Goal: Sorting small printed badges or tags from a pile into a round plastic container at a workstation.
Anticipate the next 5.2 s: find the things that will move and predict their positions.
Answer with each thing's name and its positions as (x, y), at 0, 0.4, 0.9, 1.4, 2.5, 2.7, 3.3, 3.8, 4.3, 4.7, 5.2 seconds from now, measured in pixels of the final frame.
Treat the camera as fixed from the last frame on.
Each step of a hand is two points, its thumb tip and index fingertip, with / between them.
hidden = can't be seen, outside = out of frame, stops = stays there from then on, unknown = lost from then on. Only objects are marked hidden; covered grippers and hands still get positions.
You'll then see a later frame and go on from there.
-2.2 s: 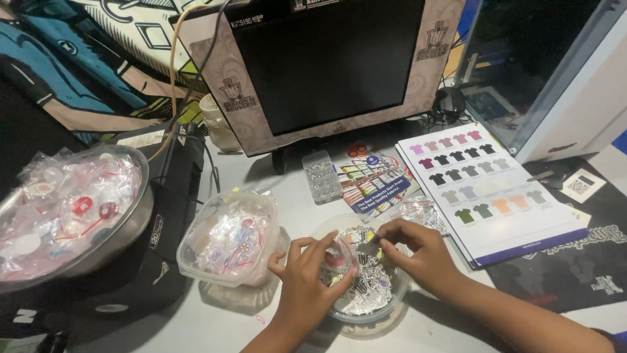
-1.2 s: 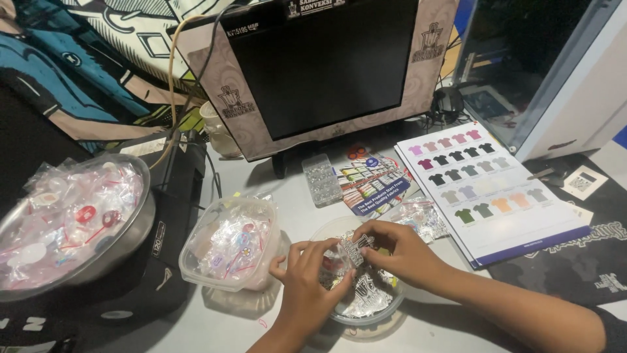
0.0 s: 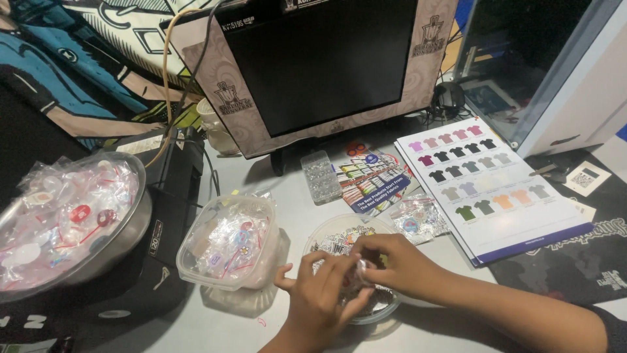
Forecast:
small clear zip bag with red badge: (355, 276) (371, 283) (334, 260) (335, 261) (353, 276) (357, 276) (362, 276) (369, 277) (353, 269) (354, 260) (361, 266)
left hand: (368, 285)/(355, 259) (375, 293)/(367, 273) (350, 269)/(337, 241) (353, 272)/(338, 244) (369, 283)/(354, 256) (373, 287)/(356, 254) (373, 286)/(360, 258) (378, 290)/(366, 261) (373, 287)/(339, 240) (339, 261)/(331, 242) (345, 265)/(340, 241)
right hand: (363, 274)/(355, 267) (357, 286)/(363, 282) (359, 270)/(361, 253) (367, 231)/(369, 239) (355, 264)/(360, 260) (359, 273)/(365, 267) (367, 275)/(366, 267) (362, 280)/(364, 277) (349, 273)/(348, 269) (354, 259)/(356, 256) (356, 265)/(365, 263)

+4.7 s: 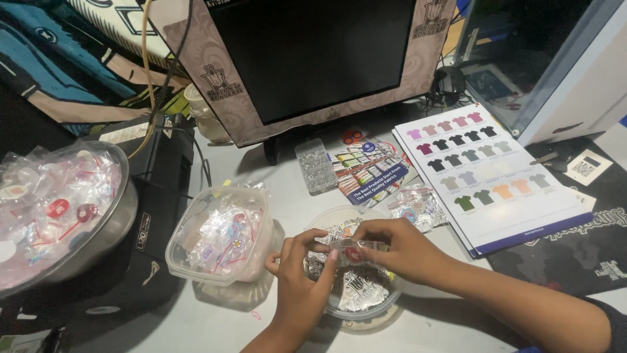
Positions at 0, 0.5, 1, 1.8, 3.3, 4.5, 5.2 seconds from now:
small clear zip bag with red badge: (351, 254) (357, 261) (344, 244) (329, 252) (352, 269) (352, 264) (359, 263)
left hand: (335, 256)/(327, 236) (341, 260)/(336, 235) (325, 252)/(329, 232) (350, 263)/(330, 234) (368, 279)/(356, 250) (375, 274)/(359, 240) (375, 275)/(361, 244)
right hand: (350, 253)/(352, 250) (353, 259)/(362, 257) (358, 243)/(357, 246) (347, 262)/(354, 251) (355, 264)/(361, 258) (353, 255)/(351, 256) (366, 260)/(358, 259)

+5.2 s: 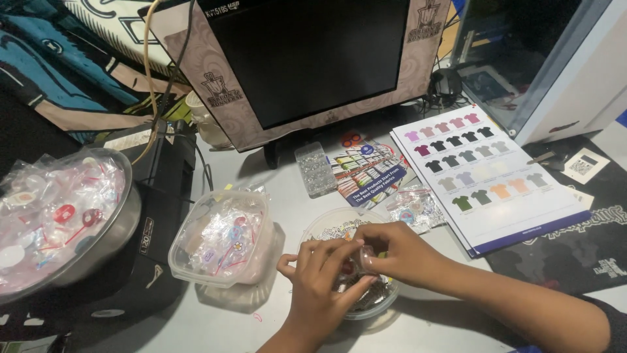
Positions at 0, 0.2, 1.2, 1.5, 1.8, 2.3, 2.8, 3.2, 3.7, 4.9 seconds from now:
small clear zip bag with red badge: (357, 264) (358, 264) (353, 252) (352, 247) (354, 250) (359, 252) (359, 254) (355, 246) (348, 251) (355, 243)
left hand: (372, 274)/(358, 244) (373, 275)/(360, 245) (333, 248)/(333, 230) (340, 252)/(333, 226) (339, 252)/(334, 231) (347, 255)/(340, 233) (347, 256)/(342, 235) (342, 251)/(335, 237) (354, 264)/(346, 234) (336, 250)/(336, 249)
right hand: (364, 261)/(356, 259) (365, 262)/(361, 261) (356, 251)/(362, 249) (361, 243)/(363, 243) (355, 252)/(362, 247) (355, 253)/(365, 246) (356, 254)/(365, 247) (359, 235)/(359, 241) (354, 248)/(356, 247) (363, 230)/(359, 235)

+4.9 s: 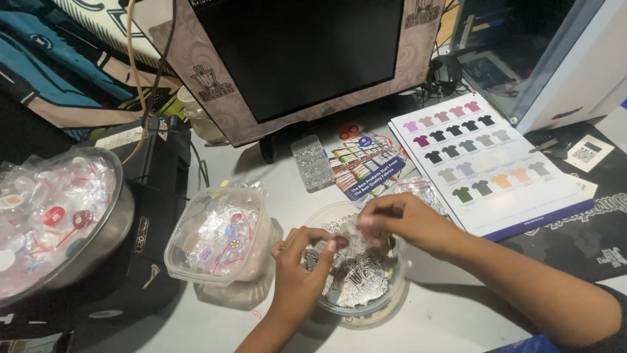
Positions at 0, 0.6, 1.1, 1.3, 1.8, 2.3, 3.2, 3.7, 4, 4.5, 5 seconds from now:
small clear zip bag with red badge: (353, 238) (348, 233) (357, 222) (395, 176) (403, 193) hidden hidden (399, 198) stops
small clear zip bag with dark round badge: hidden hidden hidden hidden hidden hidden (221, 223) (330, 243) (334, 233) (338, 248) (340, 255)
left hand: (334, 246)/(334, 245) (335, 245)/(334, 238) (338, 246)/(337, 233) (327, 242)/(329, 238) (322, 245)/(327, 241) (201, 218)/(193, 208) (208, 220)/(209, 219) (306, 248)/(300, 253) (319, 247)/(299, 220) (347, 263)/(339, 234) (349, 263)/(334, 238)
right hand: (361, 225)/(357, 230) (359, 239)/(351, 219) (368, 208)/(366, 212) (406, 160)/(403, 167) (404, 181)/(405, 171) (386, 187)/(385, 170) (380, 209)/(375, 198) (351, 263)/(338, 245) (356, 239)/(358, 239) (350, 265)/(358, 260) (350, 274)/(349, 252)

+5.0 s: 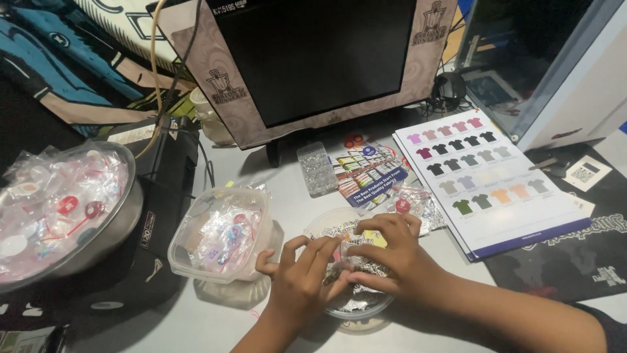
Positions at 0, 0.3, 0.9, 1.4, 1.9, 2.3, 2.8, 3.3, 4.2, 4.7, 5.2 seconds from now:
small clear zip bag with dark round badge: (342, 258) (340, 261) (313, 249) (316, 245) (320, 243) (324, 248) (306, 243) (306, 242) (308, 240) (315, 243) (317, 242)
left hand: (351, 266)/(338, 241) (346, 268)/(338, 244) (326, 259)/(314, 236) (324, 257)/(313, 233) (329, 257)/(318, 229) (337, 262)/(323, 234) (315, 250)/(302, 223) (318, 251)/(304, 223) (318, 251)/(304, 223) (327, 257)/(313, 227) (328, 257)/(314, 226)
right hand: (351, 277)/(351, 256) (351, 271)/(343, 252) (332, 264)/(337, 251) (339, 249)/(341, 250) (331, 226)/(327, 223) (328, 243)/(328, 238) (321, 257)/(319, 254) (333, 284)/(329, 268) (324, 268)/(330, 268) (325, 233)/(324, 229) (331, 227)/(331, 215)

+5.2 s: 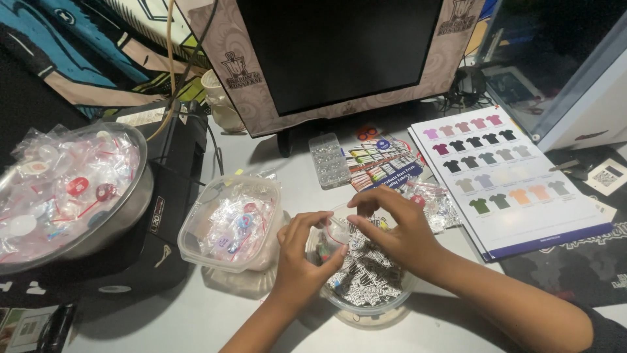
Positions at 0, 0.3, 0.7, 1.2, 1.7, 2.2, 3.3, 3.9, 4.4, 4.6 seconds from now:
small clear zip bag with dark round badge: (334, 234) (314, 226) (316, 227) (318, 226) (333, 233) (320, 224) (315, 222) (341, 242) (340, 236) (333, 238)
left hand: (345, 250)/(332, 218) (323, 240)/(310, 211) (326, 239)/(313, 213) (328, 239)/(316, 212) (342, 244)/(330, 219) (327, 237)/(321, 213) (321, 233)/(317, 211) (342, 245)/(348, 227) (347, 253)/(341, 225) (350, 252)/(335, 221)
right hand: (352, 220)/(351, 207) (334, 271)/(335, 262) (346, 294)/(348, 279) (344, 273)/(347, 274) (355, 211)/(356, 211) (353, 215)/(351, 214) (351, 242)/(353, 244) (352, 224)/(349, 226) (355, 218)/(354, 225) (344, 240)/(341, 239)

